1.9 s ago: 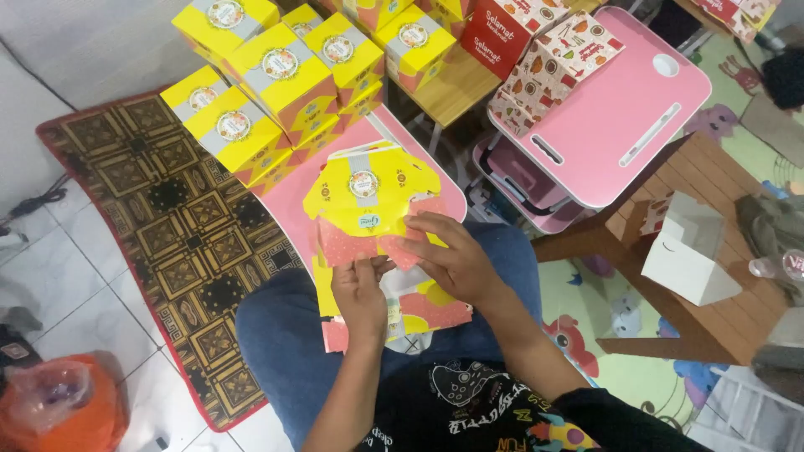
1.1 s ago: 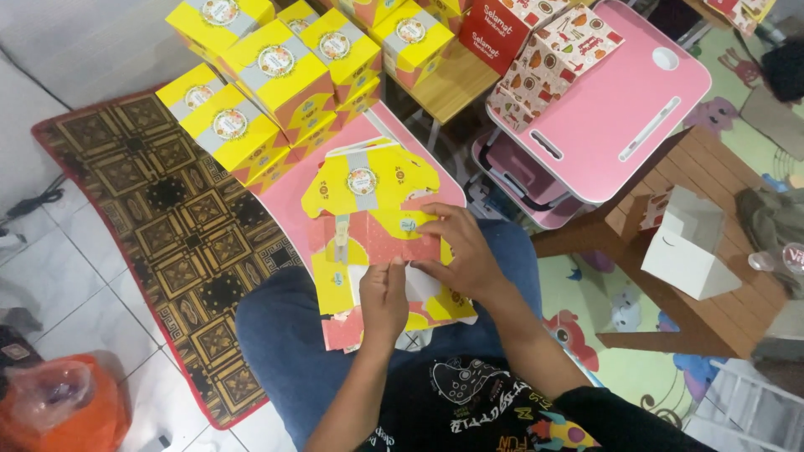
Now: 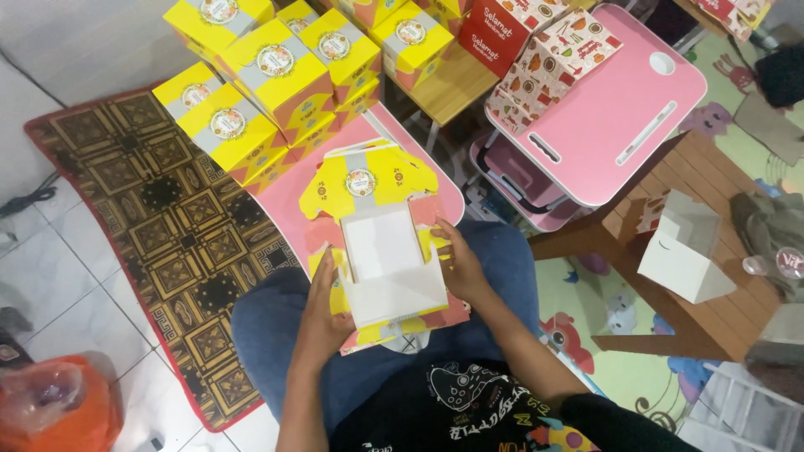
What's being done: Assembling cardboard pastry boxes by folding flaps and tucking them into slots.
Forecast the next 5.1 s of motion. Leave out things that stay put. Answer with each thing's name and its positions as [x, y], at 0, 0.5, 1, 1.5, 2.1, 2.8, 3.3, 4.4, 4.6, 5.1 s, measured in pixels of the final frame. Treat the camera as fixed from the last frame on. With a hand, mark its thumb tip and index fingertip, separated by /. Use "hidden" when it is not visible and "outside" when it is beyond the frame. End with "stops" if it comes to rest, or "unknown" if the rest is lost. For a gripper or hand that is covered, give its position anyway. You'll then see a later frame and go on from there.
yellow and pink pastry box: [388, 261] [386, 249] [384, 252] [381, 248] [383, 249] [382, 247] [381, 250] [392, 235] stops
left hand: [359, 317]/[330, 258] [362, 278]/[332, 246] [355, 265]/[342, 248] [342, 257]/[345, 248] [340, 257]/[345, 249] [344, 254]/[345, 252] [328, 272]/[322, 236] [348, 285]/[333, 231] [349, 274]/[332, 230] [354, 265]/[333, 230]
right hand: [441, 265]/[437, 222] [418, 267]/[428, 231] [417, 267]/[427, 229] [411, 261]/[417, 224] [412, 264]/[420, 226] [413, 255]/[418, 223] [414, 263]/[420, 217] [454, 252]/[445, 191] [456, 247]/[445, 193] [452, 241]/[441, 191]

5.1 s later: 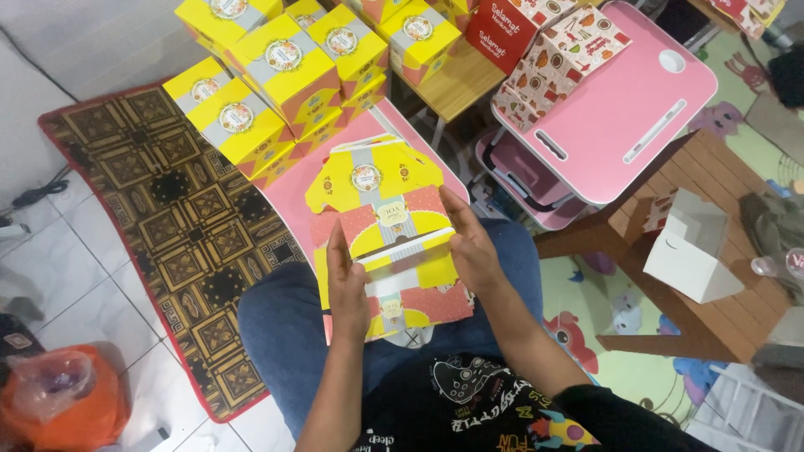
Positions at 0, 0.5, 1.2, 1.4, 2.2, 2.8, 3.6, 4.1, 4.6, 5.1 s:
yellow and pink pastry box: [396, 231] [396, 232] [396, 252] [398, 253] [399, 249] [401, 247] [400, 245] [394, 247] [392, 257] [395, 262]
left hand: [356, 261]/[335, 226] [359, 259]/[339, 225] [340, 266]/[341, 231] [347, 282]/[338, 226] [364, 266]/[338, 222] [370, 268]/[341, 223] [380, 275]/[343, 224] [358, 276]/[330, 222] [341, 271]/[349, 224] [351, 258]/[358, 235]
right hand: [454, 237]/[443, 187] [455, 234]/[442, 191] [449, 242]/[440, 199] [454, 242]/[439, 204] [458, 239]/[440, 197] [457, 237]/[442, 195] [459, 236]/[446, 195] [442, 240]/[432, 201] [441, 242]/[427, 211] [432, 240]/[422, 223]

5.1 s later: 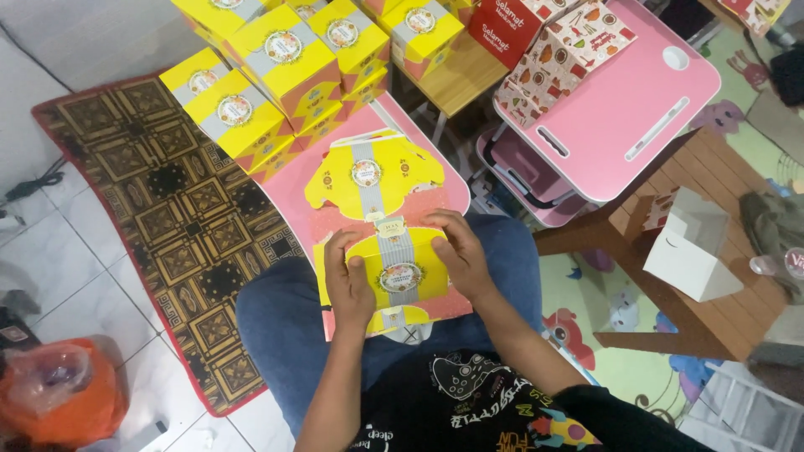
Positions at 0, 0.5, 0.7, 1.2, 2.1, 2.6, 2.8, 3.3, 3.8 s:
yellow and pink pastry box: [397, 261] [398, 268] [395, 267] [388, 252] [461, 115] [456, 30] [444, 24] [429, 14] [422, 9]
left hand: [353, 257]/[360, 233] [355, 261]/[365, 240] [337, 258]/[357, 237] [351, 236]/[338, 221] [394, 230]/[370, 209] stops
right hand: [434, 239]/[425, 222] [412, 261]/[417, 234] [413, 255]/[425, 214] [415, 255]/[425, 219] [491, 135]/[488, 132] [469, 46]/[492, 46] [458, 36]/[476, 37] [444, 31]/[455, 27] [438, 23]/[453, 23]

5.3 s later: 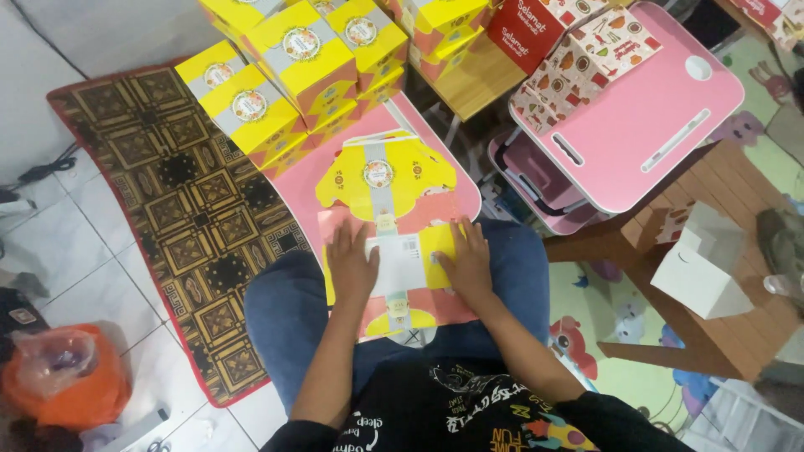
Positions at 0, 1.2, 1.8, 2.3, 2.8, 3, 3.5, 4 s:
flat yellow and pink box blank with white inside: [389, 239] [400, 233] [409, 229] [429, 198] [380, 214] stops
left hand: [375, 248]/[367, 226] [345, 265]/[323, 254] [346, 265]/[337, 255] [352, 266]/[352, 258] [347, 270]/[344, 261] [343, 270]/[345, 264] [341, 271]/[340, 265] [396, 269]/[403, 257]
right hand: [434, 252]/[451, 222] [455, 238]/[466, 232] [467, 227]/[472, 226] [491, 190]/[490, 191] [399, 266]/[398, 265] [400, 269]/[398, 261] [398, 261]/[390, 247] [404, 226]/[393, 223]

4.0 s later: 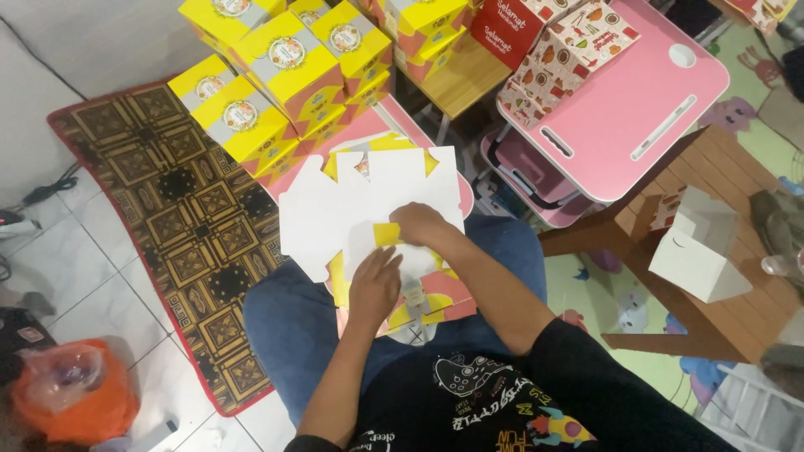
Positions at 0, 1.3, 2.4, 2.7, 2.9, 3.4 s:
left hand: [395, 270]/[401, 257] [421, 263]/[405, 232] stops
right hand: [402, 227]/[391, 225] [395, 178]/[392, 150] [387, 230]/[386, 205] [411, 256]/[405, 212] [432, 279]/[404, 223] [443, 234]/[431, 213]

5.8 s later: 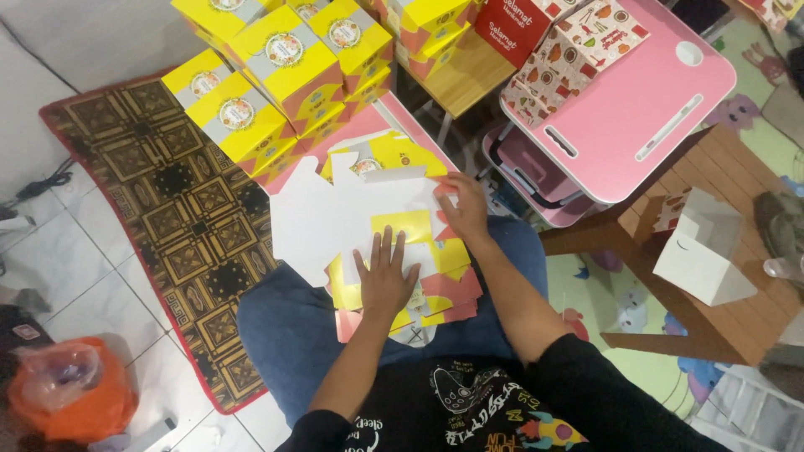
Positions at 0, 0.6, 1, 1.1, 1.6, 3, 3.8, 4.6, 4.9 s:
flat yellow and pink box blank with white inside: [369, 213] [370, 215] [367, 215] [369, 215] [370, 212] [385, 228] [395, 229] stops
left hand: [417, 265]/[402, 234] [417, 265]/[402, 233] [418, 266]/[404, 237] [418, 267]/[403, 236] [415, 266]/[392, 236] [306, 253]/[286, 249] [375, 251]/[360, 219] [411, 248]/[387, 222] [411, 249]/[390, 223]
right hand: [433, 196]/[442, 184] [468, 189]/[472, 178] [411, 226]/[432, 190] [410, 228]/[431, 190] [448, 223]/[460, 201] [421, 241]/[421, 218] [442, 205]/[450, 181] [394, 225]/[389, 208] [407, 200]/[397, 194]

